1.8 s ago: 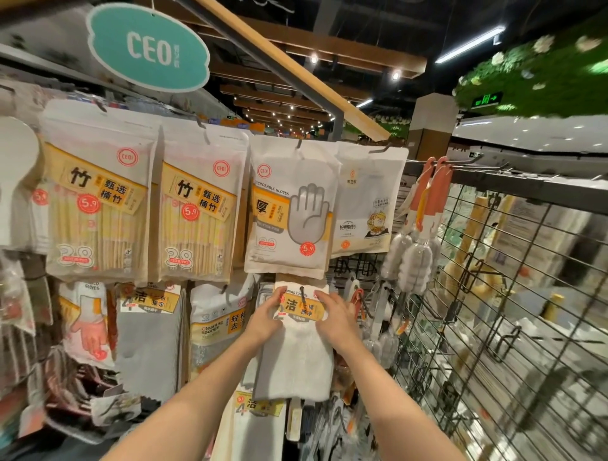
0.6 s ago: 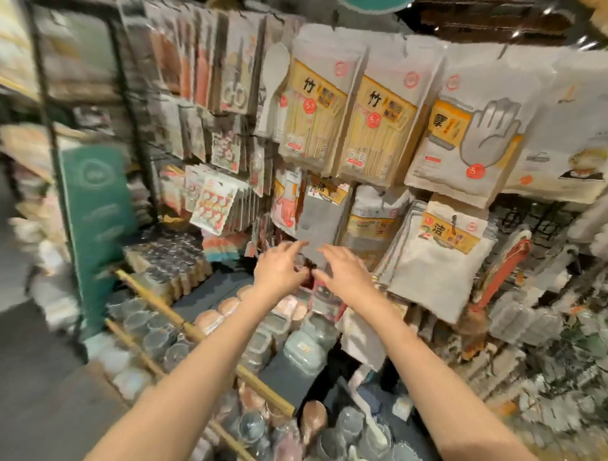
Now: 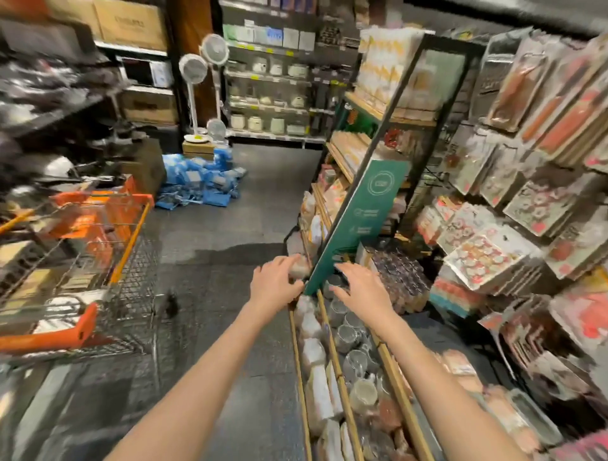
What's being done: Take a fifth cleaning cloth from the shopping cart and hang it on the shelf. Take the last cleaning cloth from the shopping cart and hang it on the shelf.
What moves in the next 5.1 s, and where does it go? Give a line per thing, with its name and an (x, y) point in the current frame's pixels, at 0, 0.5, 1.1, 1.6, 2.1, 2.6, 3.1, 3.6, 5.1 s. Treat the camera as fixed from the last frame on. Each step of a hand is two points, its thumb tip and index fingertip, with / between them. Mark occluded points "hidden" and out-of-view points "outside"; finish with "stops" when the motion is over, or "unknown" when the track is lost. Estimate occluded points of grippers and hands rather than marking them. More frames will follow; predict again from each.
white cleaning cloth with yellow label: (68, 310) (68, 310) (68, 310) (68, 310) (68, 310) (59, 313) (72, 327) (81, 323) outside
left hand: (300, 279)/(299, 254) (192, 232)/(189, 213) (150, 205)/(139, 191) (89, 238)/(67, 233) (62, 261)/(37, 267) (61, 316)/(44, 336) (74, 330)/(56, 354) (73, 327)/(61, 357) outside
right hand: (329, 284)/(335, 261) (224, 228)/(229, 210) (180, 187)/(175, 176) (107, 213)/(98, 209) (67, 244)/(50, 241) (50, 304)/(28, 311) (42, 342)/(21, 350) (58, 336)/(38, 344) outside

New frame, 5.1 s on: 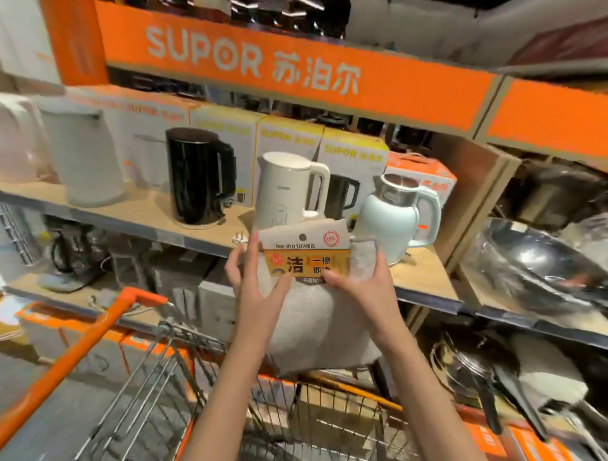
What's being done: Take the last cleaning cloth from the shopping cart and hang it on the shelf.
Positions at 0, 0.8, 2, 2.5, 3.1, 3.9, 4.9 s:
white cleaning cloth with yellow label: (313, 299) (376, 218) (366, 353) outside hidden hidden hidden
left hand: (288, 270)/(258, 228) (363, 125)/(345, 61) (354, 261)/(361, 228) outside unknown
right hand: (319, 274)/(346, 245) (403, 145)/(444, 123) (439, 275)/(477, 248) unknown

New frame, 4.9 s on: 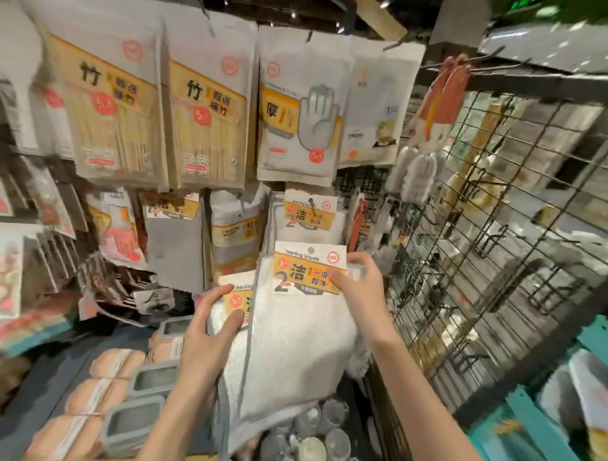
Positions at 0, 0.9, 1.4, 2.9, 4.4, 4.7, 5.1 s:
white cleaning cloth with yellow label: (299, 328) (301, 254) (299, 252) (287, 238) hidden hidden hidden
white cleaning cloth with yellow label: (233, 333) (217, 279) (210, 272) (152, 347) (297, 252) (301, 238) (299, 234)
white cleaning cloth with yellow label: hidden hidden hidden hidden (223, 296) (231, 289) (230, 283)
left hand: (242, 311)/(238, 289) (223, 267)/(219, 246) (220, 261)/(215, 241) (192, 295)/(174, 264) (203, 264)/(196, 256) (208, 257)/(201, 248) (208, 253)/(202, 245)
right hand: (329, 269)/(341, 258) (323, 220)/(332, 210) (325, 219)/(335, 211) (232, 291)/(247, 250) (323, 225)/(334, 214) (321, 221)/(325, 211) (320, 215)/(321, 205)

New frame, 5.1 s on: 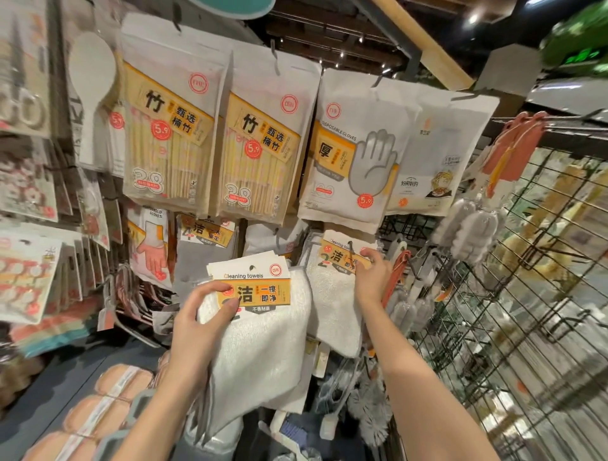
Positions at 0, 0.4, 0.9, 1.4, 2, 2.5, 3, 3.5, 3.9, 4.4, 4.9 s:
white cleaning cloth with yellow label: (257, 337) (257, 347) (253, 375) (247, 405) (284, 367) (324, 327) (343, 300) (346, 301) (340, 293) (342, 292) (350, 279)
white cleaning cloth with yellow label: hidden hidden hidden hidden (221, 358) (245, 340) (260, 331) (267, 334) (263, 324) (267, 320) (276, 345)
left hand: (237, 298)/(233, 288) (238, 307)/(235, 292) (240, 321)/(223, 286) (236, 333)/(218, 308) (232, 312)/(222, 305) (241, 309)/(228, 292) (243, 304)/(232, 285) (250, 307)/(240, 288) (247, 299)/(237, 281) (253, 292)/(242, 273) (259, 317)/(250, 284)
right hand: (359, 263)/(360, 252) (345, 263)/(358, 254) (303, 278)/(293, 276) (284, 317)/(307, 299) (321, 308)/(344, 295) (361, 283)/(376, 273) (365, 270)/(382, 257) (368, 272)/(370, 262) (362, 267)/(366, 252) (363, 262)/(365, 246) (332, 275)/(327, 268)

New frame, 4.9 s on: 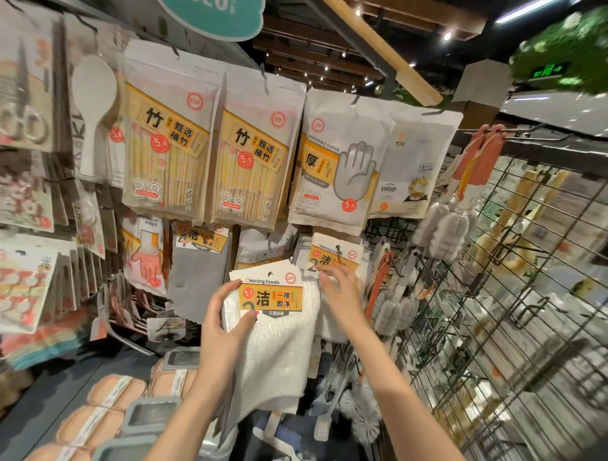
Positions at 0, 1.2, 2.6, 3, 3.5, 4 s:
white cleaning cloth with yellow label: (271, 337) (284, 365) (325, 309) (328, 294) (328, 292) (331, 287)
white cleaning cloth with yellow label: hidden hidden (258, 327) (261, 316) (264, 308) (264, 326)
left hand: (255, 313)/(246, 283) (260, 325)/(248, 306) (247, 302)/(237, 276) (243, 296)/(232, 270) (242, 289)/(233, 261) (245, 302)/(229, 271)
right hand: (320, 274)/(316, 267) (308, 311)/(326, 292) (352, 271)/(364, 260) (338, 263)/(350, 250) (334, 260)/(349, 245) (338, 264)/(345, 252)

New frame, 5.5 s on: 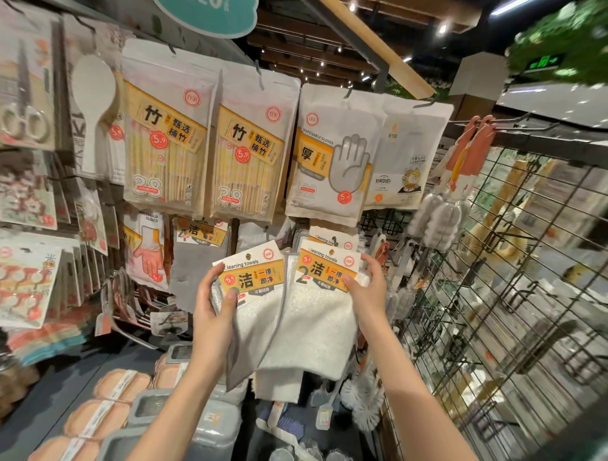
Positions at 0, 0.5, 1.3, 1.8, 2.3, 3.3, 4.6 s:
white cleaning cloth with yellow label: (315, 309) (327, 293) (328, 281) (336, 236) (336, 236) hidden hidden
white cleaning cloth with yellow label: (252, 309) (261, 298) (265, 297) (286, 305) (325, 301) (325, 282) (324, 271)
left hand: (235, 289)/(226, 264) (233, 278)/(225, 254) (239, 275)/(230, 253) (263, 281)/(256, 257) (312, 264)/(314, 246) (316, 267)/(320, 232) (315, 250)/(314, 229)
right hand: (345, 276)/(358, 254) (347, 265)/(360, 246) (345, 256)/(351, 241) (312, 261)/(322, 243) (345, 268)/(352, 242) (337, 265)/(355, 237) (338, 251)/(349, 225)

